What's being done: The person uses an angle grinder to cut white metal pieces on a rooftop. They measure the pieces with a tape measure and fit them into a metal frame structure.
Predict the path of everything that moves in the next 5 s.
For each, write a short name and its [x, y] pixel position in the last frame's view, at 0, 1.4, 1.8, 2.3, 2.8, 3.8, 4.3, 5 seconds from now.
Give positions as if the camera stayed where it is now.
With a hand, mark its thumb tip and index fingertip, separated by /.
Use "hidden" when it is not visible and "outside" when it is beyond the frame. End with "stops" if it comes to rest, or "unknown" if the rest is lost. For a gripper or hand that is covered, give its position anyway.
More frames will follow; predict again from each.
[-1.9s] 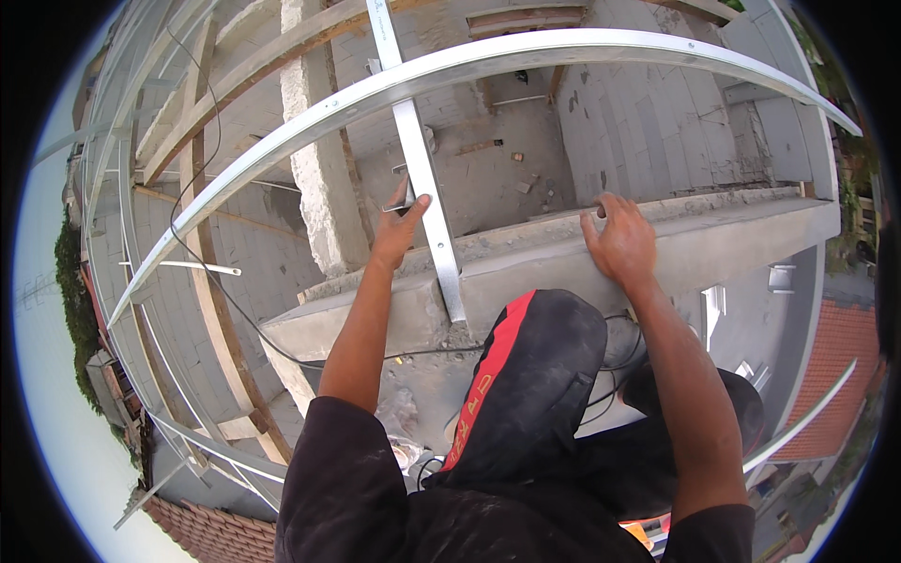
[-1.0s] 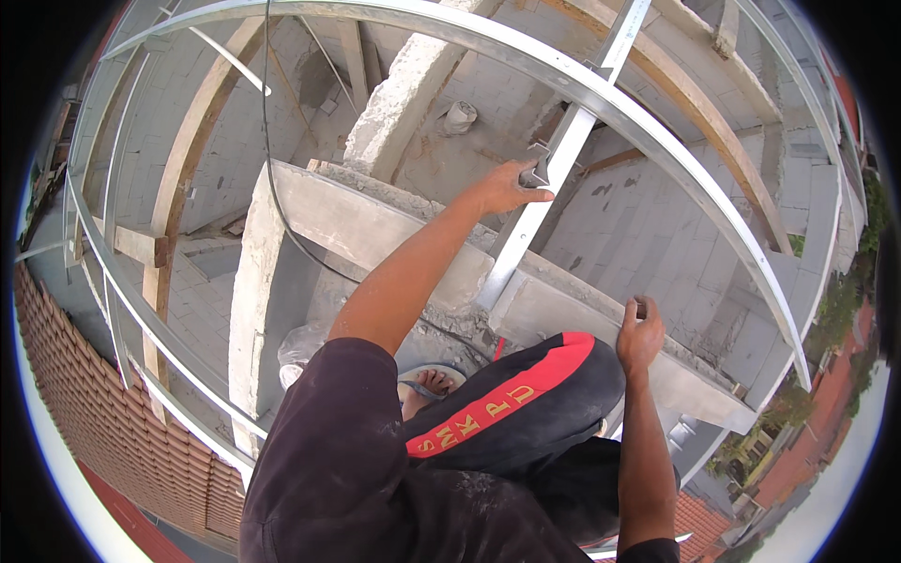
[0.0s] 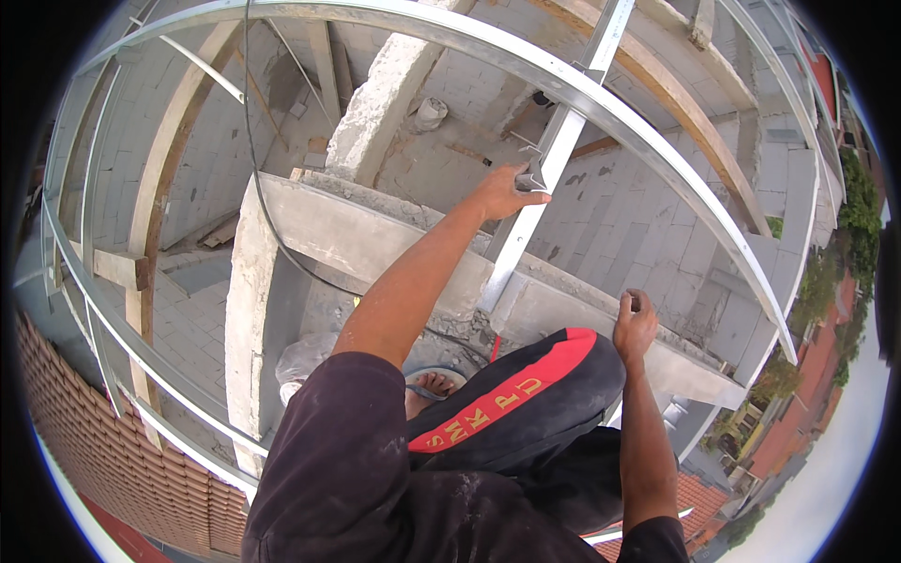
small notched metal bracket: [531, 172] [541, 175] [536, 176] [513, 170] [515, 149] [644, 433] stops
angle-cut white metal bracket: hidden hidden hidden hidden [617, 409] [617, 409] [617, 409] [745, 380]
left hand: [552, 202]/[522, 163] [559, 205]/[525, 164] [557, 203]/[523, 169] [536, 192]/[506, 162] [539, 175]/[505, 163] [636, 298]/[645, 257] [516, 240]/[506, 207] [459, 225]/[442, 192]
right hand: [626, 295]/[630, 293] [630, 295]/[629, 294] [626, 297]/[629, 294] [612, 293]/[617, 290] [606, 282]/[635, 262] [644, 432]/[628, 445] [593, 421]/[603, 422] [739, 420]/[748, 418]

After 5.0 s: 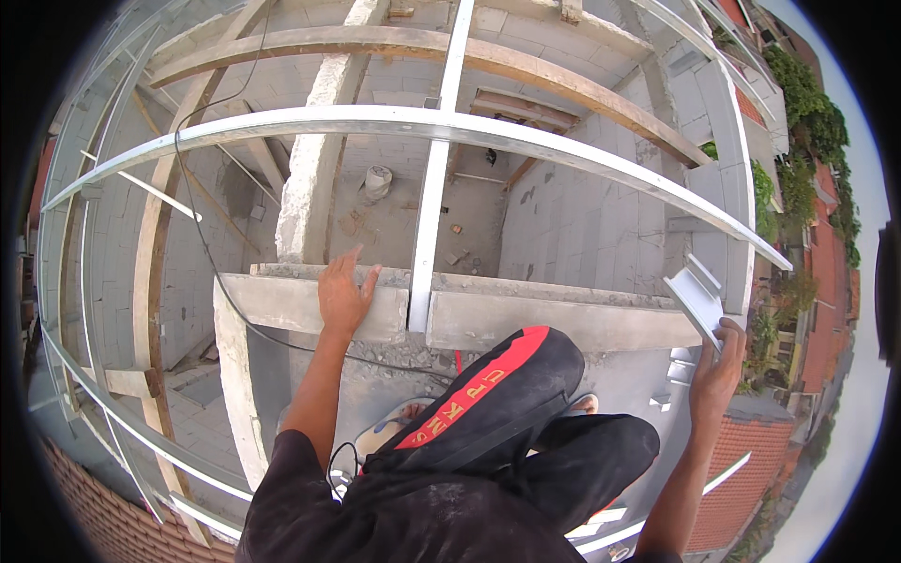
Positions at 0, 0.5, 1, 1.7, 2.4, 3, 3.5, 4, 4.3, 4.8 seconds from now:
angle-cut white metal bracket: [697, 298] [411, 197] [415, 217] [449, 211] [451, 216] [442, 220] [439, 221] stops
left hand: [375, 269]/[355, 248] [389, 264]/[363, 247] [411, 202]/[410, 207] [434, 213]/[437, 220] [430, 217]/[433, 216] [431, 208]/[430, 213] stops
right hand: [711, 341]/[719, 335] [426, 220]/[428, 209] [419, 225]/[420, 217] [442, 273]/[465, 258] [431, 277]/[452, 276] stops

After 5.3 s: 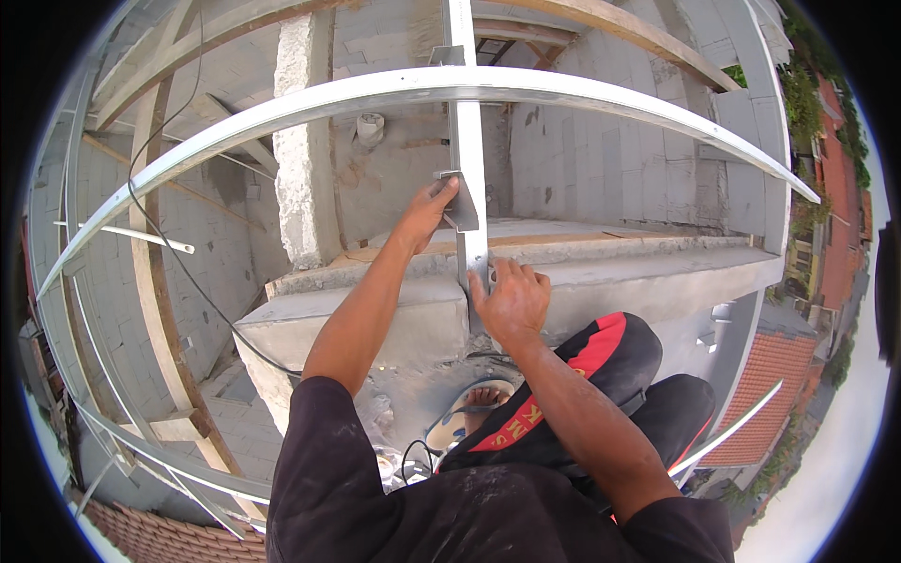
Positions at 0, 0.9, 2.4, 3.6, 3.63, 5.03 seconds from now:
angle-cut white metal bracket: [458, 200] [432, 200] [471, 189] [355, 155] [351, 148] [430, 183]
straight white metal channel piece: hidden [655, 450] hidden hidden hidden [778, 400]
left hand: [455, 176]/[462, 184] [438, 176]/[452, 181] [460, 171]/[468, 177] [379, 147]/[389, 151] [378, 147]/[388, 151] [439, 171]/[448, 176]
right hand: [476, 276]/[495, 267] [466, 274]/[482, 271] [482, 272]/[501, 265] [686, 447]/[684, 444] [668, 445]/[666, 442] [751, 384]/[753, 374]

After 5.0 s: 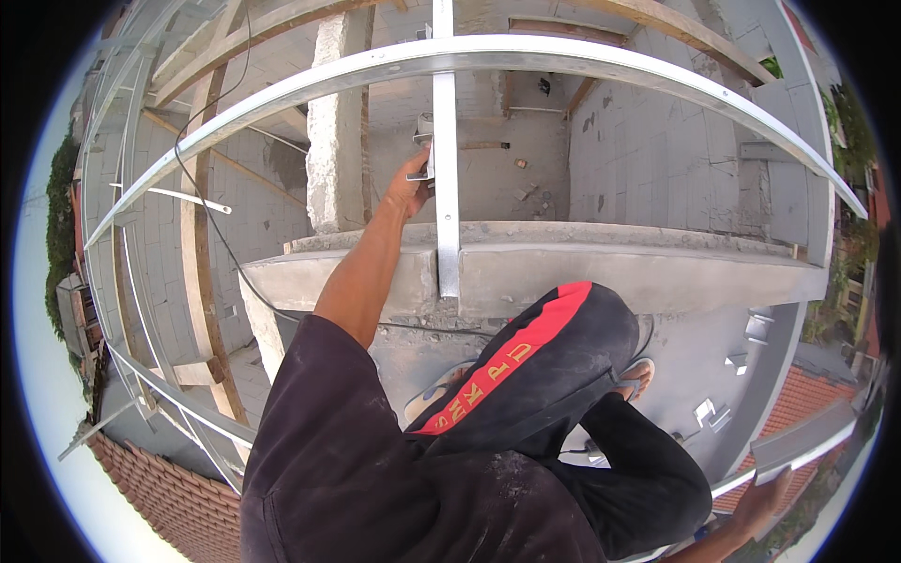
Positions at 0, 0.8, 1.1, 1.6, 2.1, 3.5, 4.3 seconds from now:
angle-cut white metal bracket: [424, 155] [453, 150] [453, 150] [461, 149] [462, 149] [474, 147] [465, 153]
straight white metal channel piece: [802, 439] [457, 146] [457, 146] [466, 139] [458, 139] stops
left hand: [429, 143]/[443, 151] [442, 137]/[455, 147] [442, 137]/[456, 149] [451, 136]/[461, 146] stops
right hand: [770, 409]/[777, 399] [453, 174]/[453, 166] [451, 173]/[458, 155] [467, 168]/[485, 125] [456, 166]/[482, 117] stops

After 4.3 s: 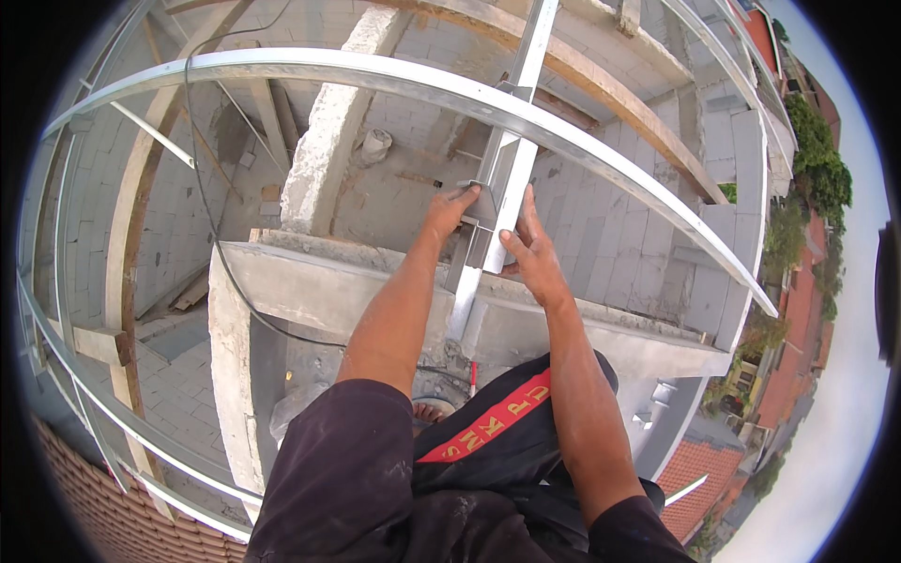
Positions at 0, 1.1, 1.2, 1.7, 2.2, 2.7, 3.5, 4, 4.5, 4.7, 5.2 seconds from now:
angle-cut white metal bracket: [480, 205] [480, 201] [482, 201] [478, 203] [472, 204] [467, 198] [460, 200] [519, 214] [582, 283] [596, 281] [583, 265]
straight white metal channel piece: [508, 204] [507, 203] [509, 204] [510, 202] [507, 203] [537, 211] [717, 422] [721, 420] [736, 530] [656, 493] [613, 418]
left hand: [477, 187]/[473, 195] [478, 185]/[472, 191] [480, 186]/[474, 192] [478, 185]/[474, 188] [476, 188]/[472, 192] [471, 182]/[464, 189] [444, 172]/[430, 169] [494, 188]/[492, 182] [571, 269]/[551, 257] [589, 270]/[569, 260] [594, 263]/[567, 236]
right hand: [502, 231]/[533, 189] [503, 228]/[534, 185] [504, 229]/[535, 186] [502, 230]/[508, 209] [498, 229]/[500, 211] [533, 227]/[530, 208] [706, 441]/[712, 424] [699, 441]/[707, 424] [723, 525]/[739, 523] [642, 495]/[647, 490] [593, 422]/[599, 419]

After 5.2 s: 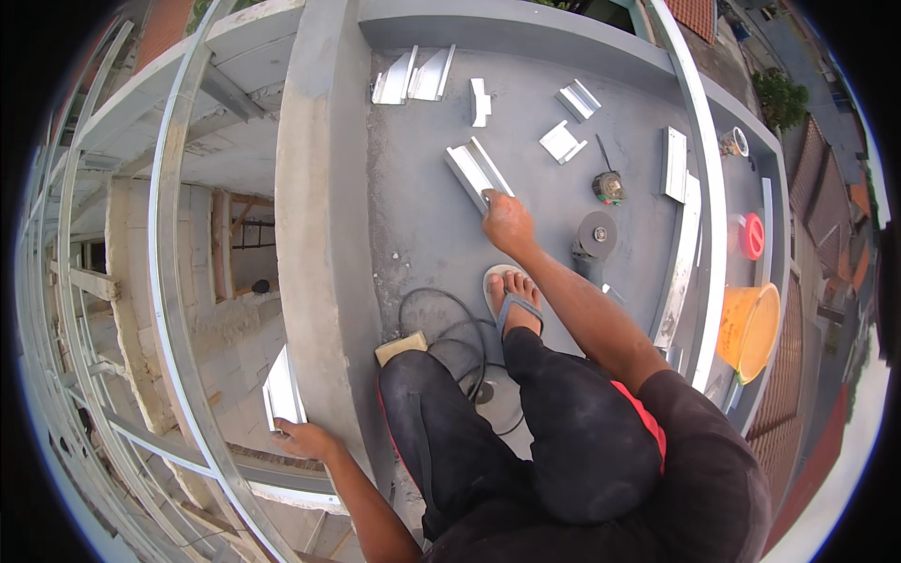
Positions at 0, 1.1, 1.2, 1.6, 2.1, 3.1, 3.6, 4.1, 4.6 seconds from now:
angle-cut white metal bracket: [283, 390] [285, 394] [285, 392] [286, 400] [296, 423] [295, 432] [290, 412] [279, 393] [303, 280]
straight white metal channel piece: [480, 176] [471, 208] [474, 203] [474, 207] [474, 207] [474, 207] [475, 210] [529, 138] [544, 137]
left hand: [271, 419]/[272, 428] [274, 423]/[275, 432] [275, 423]/[276, 431] [274, 427]/[277, 436] [282, 440]/[284, 454] [283, 444]/[286, 454] [279, 429]/[280, 440] [270, 425]/[270, 431] [286, 332]/[279, 330]
right hand: [490, 215]/[488, 195] [486, 232]/[484, 191] [491, 227]/[491, 184] [440, 127]/[448, 113] [442, 98]/[450, 89] [430, 98]/[451, 75] [486, 239]/[485, 191] [539, 162]/[541, 125] [508, 266]/[509, 250]

